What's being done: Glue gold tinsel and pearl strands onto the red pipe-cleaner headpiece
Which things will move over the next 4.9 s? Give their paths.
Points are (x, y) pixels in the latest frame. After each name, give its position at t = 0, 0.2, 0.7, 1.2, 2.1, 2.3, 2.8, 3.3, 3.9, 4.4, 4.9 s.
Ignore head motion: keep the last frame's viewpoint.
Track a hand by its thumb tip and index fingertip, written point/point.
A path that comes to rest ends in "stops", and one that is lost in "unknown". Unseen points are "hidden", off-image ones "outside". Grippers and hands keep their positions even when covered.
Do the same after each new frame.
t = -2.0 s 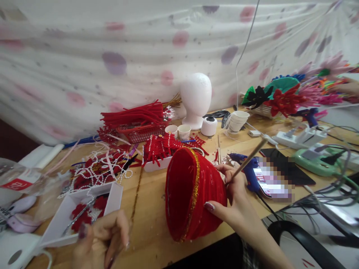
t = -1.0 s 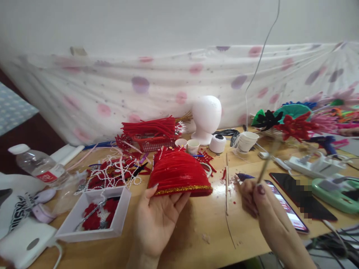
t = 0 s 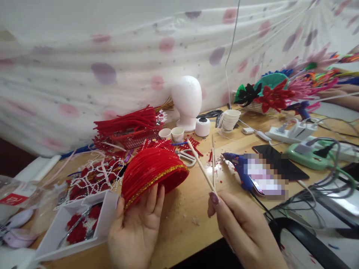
red pipe-cleaner headpiece with gold trim: (154, 176) (153, 175) (155, 173) (175, 190) (175, 190) (178, 191) (177, 194) (170, 203) (166, 212) (164, 223) (164, 222)
wooden stick: (202, 168) (186, 173) (203, 164) (219, 141) (210, 138) (207, 132) (210, 135) (210, 133) (207, 139) (204, 144) (205, 142)
left hand: (128, 199)/(129, 184) (133, 197)/(132, 183) (129, 194)/(128, 182) (124, 209)/(150, 181) (147, 193)/(149, 169) (148, 196)/(153, 169) (151, 190)/(152, 170) (158, 179)/(171, 158) (154, 196)/(167, 183) (166, 209)/(181, 175) (168, 225)/(178, 170)
right hand: (206, 196)/(206, 219) (196, 193)/(193, 217) (206, 180)/(209, 203) (192, 168)/(207, 164) (191, 158)/(196, 152) (193, 163)/(197, 153) (191, 166)/(200, 152) (190, 174)/(204, 156) (188, 181)/(204, 161) (182, 186)/(201, 165) (184, 186)/(201, 166)

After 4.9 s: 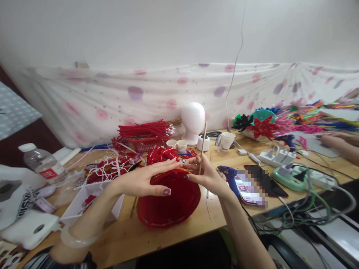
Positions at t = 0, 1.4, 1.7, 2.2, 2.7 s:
red pipe-cleaner headpiece with gold trim: (169, 197) (167, 181) (168, 180) (172, 180) (172, 180)
wooden stick: (203, 148) (216, 164) (220, 166) (219, 165) (209, 169)
right hand: (185, 175)/(199, 165) (190, 177)/(203, 175) (196, 179)/(206, 180) (217, 177)/(211, 186) (209, 182)/(206, 187)

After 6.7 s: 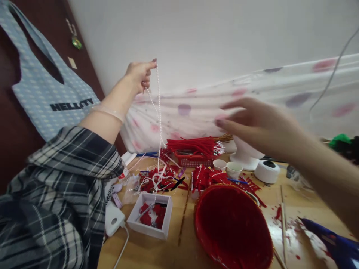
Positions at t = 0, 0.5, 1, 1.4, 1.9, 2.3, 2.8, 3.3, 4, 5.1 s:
red pipe-cleaner headpiece with gold trim: (233, 228) (233, 228) (233, 228) (233, 228) (233, 228) (233, 228) (230, 214) (235, 214) (245, 235) (234, 216)
white pearl strand: (159, 120) (155, 105) (189, 132) (208, 176) (211, 174) (220, 177) (226, 183) (241, 212) (260, 247) (241, 210)
left hand: (157, 65)/(155, 70) (85, 33)/(98, 40) (162, 90)/(163, 94) (202, 127)/(201, 129) (218, 150)/(216, 151) (203, 180)/(200, 182) (199, 188)/(208, 194) (219, 218)/(218, 217) (233, 255)/(233, 252) (206, 219)/(205, 228)

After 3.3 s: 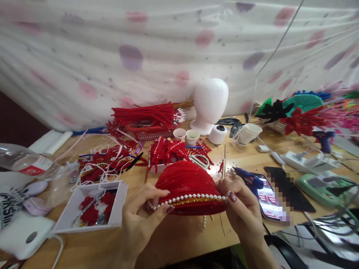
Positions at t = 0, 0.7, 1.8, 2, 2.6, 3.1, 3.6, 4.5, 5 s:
red pipe-cleaner headpiece with gold trim: (188, 188) (195, 205) (187, 192) (183, 193) (183, 190) (180, 189) (186, 190) (183, 195) (184, 196)
white pearl strand: (192, 197) (209, 231) (193, 189) (187, 175) (181, 171) (184, 183) (186, 191) (189, 210) (193, 217)
left hand: (170, 202)/(169, 200) (181, 242)/(181, 238) (156, 206)/(157, 210) (164, 193)/(165, 200) (152, 183)/(160, 199) (152, 207)/(161, 227) (156, 216)/(155, 228) (178, 218)/(183, 207) (170, 220)/(176, 216)
right hand: (231, 192)/(229, 204) (242, 209)/(248, 225) (246, 188)/(239, 199) (226, 153)/(219, 160) (198, 134)/(201, 143) (206, 148)/(206, 157) (215, 170)/(215, 177) (205, 209)/(200, 214) (216, 215)/(209, 218)

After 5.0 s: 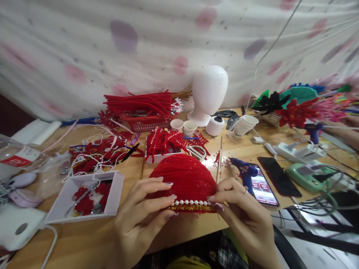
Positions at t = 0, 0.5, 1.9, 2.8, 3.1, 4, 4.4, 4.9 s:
red pipe-cleaner headpiece with gold trim: (183, 183) (186, 182) (195, 139) (176, 53) (184, 44) (218, 54) (211, 63) (190, 71)
white pearl strand: (192, 203) (189, 194) (174, 98) (132, 113) (91, 90) (150, 94) (134, 101) (159, 201)
left hand: (169, 206)/(175, 202) (161, 199)/(172, 191) (160, 163)/(162, 152) (210, 127)/(212, 121) (269, 127)/(247, 114) (232, 139)/(220, 138) (182, 138)/(163, 135) (147, 125)/(131, 108)
right hand: (215, 201)/(208, 203) (208, 201)/(211, 197) (238, 117)/(241, 95) unknown

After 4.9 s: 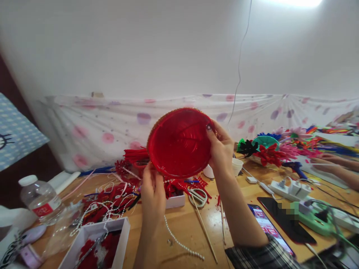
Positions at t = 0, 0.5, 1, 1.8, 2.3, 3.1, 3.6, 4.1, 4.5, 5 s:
red pipe-cleaner headpiece with gold trim: (181, 143) (183, 140) (189, 140) (193, 156) (199, 169) (180, 212) (180, 215) (183, 212) (182, 202) (179, 203)
white pearl strand: (168, 226) (167, 232) (172, 223) (163, 150) (182, 155) (179, 190) (180, 205) (185, 213) (187, 212) (186, 215)
left hand: (159, 170)/(149, 160) (159, 166)/(162, 167) (177, 178)/(177, 180) (182, 191)/(181, 202) (184, 199)/(188, 214) (157, 205)/(162, 200) (160, 218)/(158, 223) (163, 224)/(164, 225) (166, 222)/(165, 221) (167, 224)/(165, 227)
right hand: (206, 127)/(206, 118) (209, 126)/(208, 116) (212, 125)/(212, 116) (219, 136)/(220, 130) (226, 151)/(229, 144) (202, 198)/(197, 189) (196, 217)/(195, 209) (207, 211)/(205, 216) stops

